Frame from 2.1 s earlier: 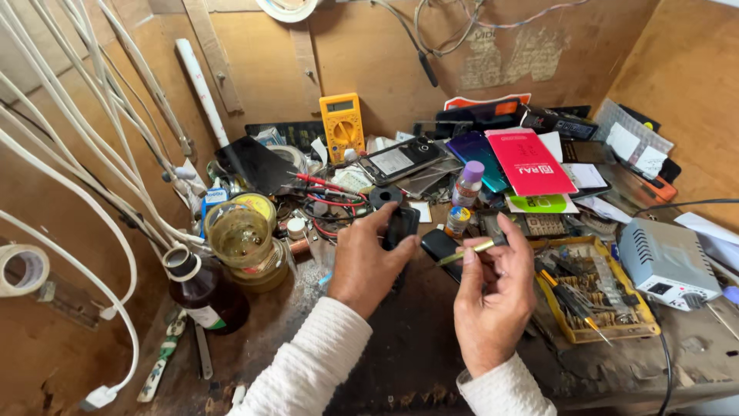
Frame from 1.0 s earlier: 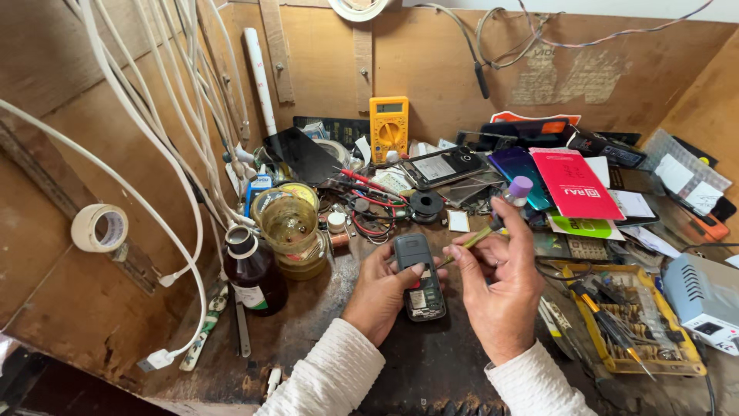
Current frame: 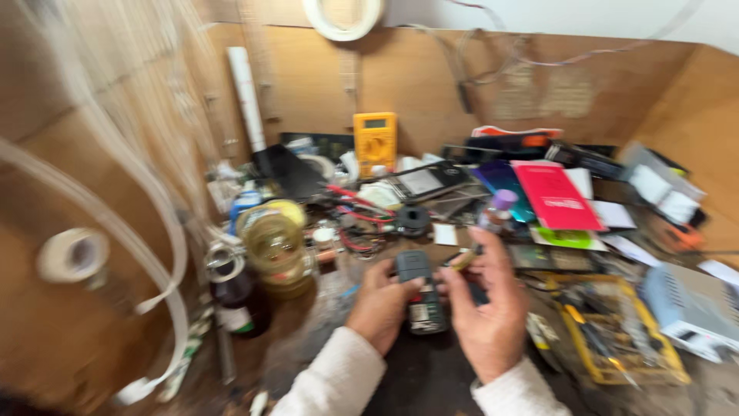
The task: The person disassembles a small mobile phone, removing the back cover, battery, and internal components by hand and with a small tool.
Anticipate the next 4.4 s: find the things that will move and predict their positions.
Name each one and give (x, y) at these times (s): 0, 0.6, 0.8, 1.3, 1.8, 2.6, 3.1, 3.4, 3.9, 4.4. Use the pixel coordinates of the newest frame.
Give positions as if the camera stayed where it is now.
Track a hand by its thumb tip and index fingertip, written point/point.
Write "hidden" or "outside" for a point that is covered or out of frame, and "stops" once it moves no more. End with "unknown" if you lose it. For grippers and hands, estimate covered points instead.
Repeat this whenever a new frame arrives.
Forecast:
small dark grey mobile phone: (420, 292) (435, 294) stops
yellow-green precision screwdriver: (461, 261) (475, 260) (476, 263) (475, 261) (476, 261) (476, 259) (477, 269) hidden hidden hidden
left hand: (419, 280)/(411, 261) (435, 280)/(434, 261) stops
right hand: (448, 271)/(475, 229) (463, 273)/(484, 229) (465, 273)/(486, 229) (457, 266)/(482, 227) (457, 268)/(484, 224) (462, 267)/(485, 221) (468, 270)/(482, 259) (466, 280)/(475, 275) (470, 285)/(478, 278) (477, 288)/(483, 277)

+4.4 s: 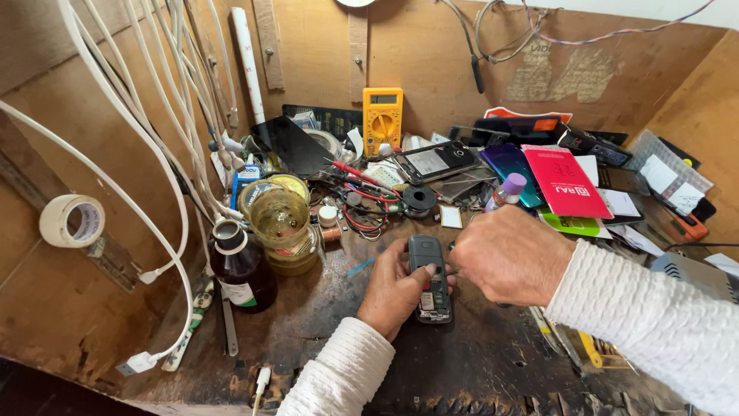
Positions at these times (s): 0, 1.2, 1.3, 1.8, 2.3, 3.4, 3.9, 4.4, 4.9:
right hand: (475, 276)/(482, 265) (459, 248)/(473, 221) (452, 247)/(478, 203) (455, 248)/(479, 203) (458, 245)/(478, 205) (458, 247)/(470, 206) (457, 244)/(474, 205) (458, 237)/(466, 199) (458, 245)/(469, 206)

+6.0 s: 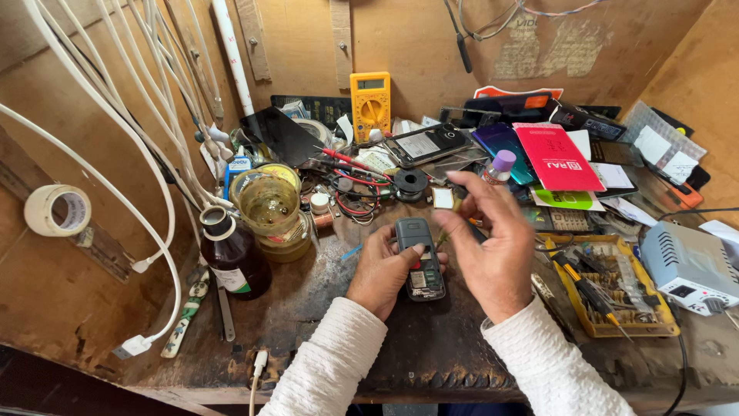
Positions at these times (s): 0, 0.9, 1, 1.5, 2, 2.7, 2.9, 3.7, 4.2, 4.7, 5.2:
small dark grey mobile phone: (419, 259) (418, 254) (413, 239) (431, 197) (396, 224) (407, 235) stops
yellow-green precision screwdriver: (453, 214) (499, 226) (500, 226) (503, 224) (488, 226) (445, 226) (439, 232) (426, 242) stops
left hand: (422, 245)/(419, 229) (417, 235)/(416, 224) (413, 218)/(416, 208) (437, 206)/(437, 181) (376, 195)/(396, 194) (378, 209)/(396, 188) (377, 210)/(395, 190) (380, 211)/(396, 189) (379, 211)/(396, 192) (390, 213)/(398, 190) (392, 212)/(404, 192)
right hand: (442, 216)/(455, 176) (497, 226)/(537, 185) (500, 227)/(539, 186) (499, 229)/(538, 188) (486, 231)/(516, 189) (425, 239)/(467, 184) (421, 244)/(462, 191) (413, 251)/(440, 205) (414, 254)/(442, 203) (408, 255)/(432, 209) (408, 250)/(432, 207)

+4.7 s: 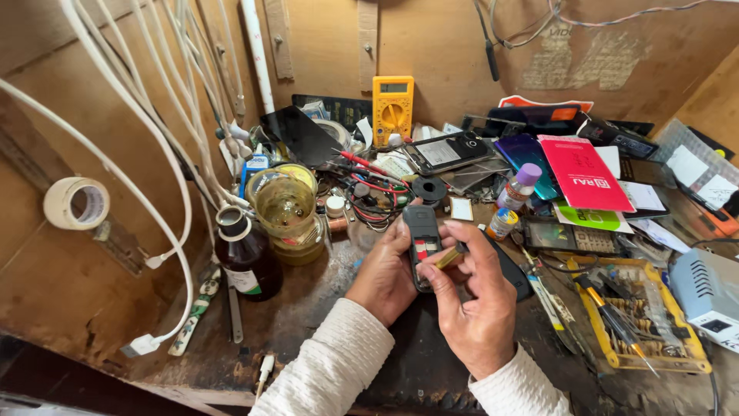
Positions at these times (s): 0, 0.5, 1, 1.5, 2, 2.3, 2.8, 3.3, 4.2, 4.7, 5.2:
small dark grey mobile phone: (425, 247) (427, 248) (428, 249) (427, 249) (430, 248) (445, 240) (441, 239) (438, 239) (438, 240) (439, 242) (432, 241)
yellow-green precision screwdriver: (445, 259) (446, 257) (447, 262) (443, 263) (477, 266) (497, 282) (458, 278) (456, 276) hidden hidden hidden
left hand: (408, 224)/(418, 200) (410, 223)/(423, 203) (409, 222)/(425, 202) (407, 222)/(424, 201) (411, 217)/(443, 226) (432, 207)/(456, 200) (427, 205)/(454, 201) (421, 205)/(447, 201) (419, 206)/(448, 201) (420, 207)/(449, 202) (414, 206)/(444, 207)
right hand: (426, 269)/(454, 224) (426, 264)/(454, 222) (433, 271)/(454, 226) (426, 269)/(450, 227) (465, 271)/(492, 253) (466, 276)/(480, 272) (471, 296)/(477, 285) (448, 280)/(464, 278) (453, 276)/(467, 276) (457, 280)/(476, 279) (457, 282)/(457, 275)

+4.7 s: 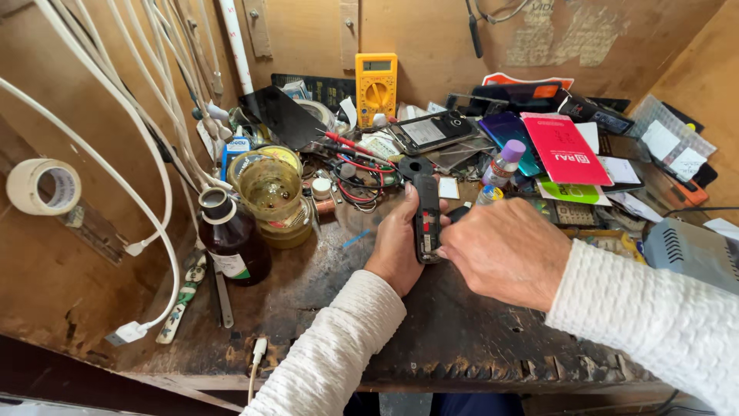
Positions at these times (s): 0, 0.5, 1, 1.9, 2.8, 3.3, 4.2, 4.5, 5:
left hand: (407, 186)/(436, 180) (401, 185)/(431, 185) (394, 191)/(423, 184) (395, 192)/(420, 175) (398, 202)/(418, 183) stops
right hand: (448, 257)/(466, 255) (448, 259)/(448, 252) (433, 235)/(451, 214) (433, 228)/(460, 177) (422, 234)/(447, 192) (427, 234)/(456, 185) (426, 231)/(439, 185) (429, 225)/(443, 189) (445, 223)/(452, 182)

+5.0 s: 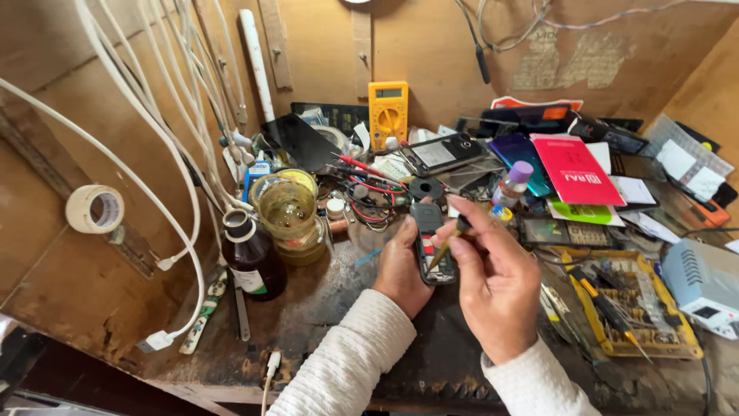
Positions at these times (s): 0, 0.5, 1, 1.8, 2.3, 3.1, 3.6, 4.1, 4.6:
small dark grey mobile phone: (433, 243) (433, 241) (434, 243) (434, 243) (449, 215) (459, 212) (414, 241) (420, 259) (420, 261)
yellow-green precision screwdriver: (446, 246) (450, 235) (451, 243) (484, 243) (544, 259) (548, 259) (517, 260) (512, 257) (493, 257)
left hand: (408, 215)/(429, 198) (411, 217)/(430, 197) (411, 214)/(433, 196) (413, 214)/(432, 196) (464, 196)/(455, 190) (482, 217)/(451, 178) (403, 217)/(411, 205) (418, 246)/(410, 220) (420, 248)/(412, 222)
right hand: (448, 238)/(454, 200) (444, 241)/(458, 199) (450, 235)/(461, 198) (480, 243)/(520, 196) (539, 258)/(598, 232) (536, 257)/(590, 230) (504, 262)/(556, 223) (497, 258)/(553, 219) (477, 260)/(521, 221)

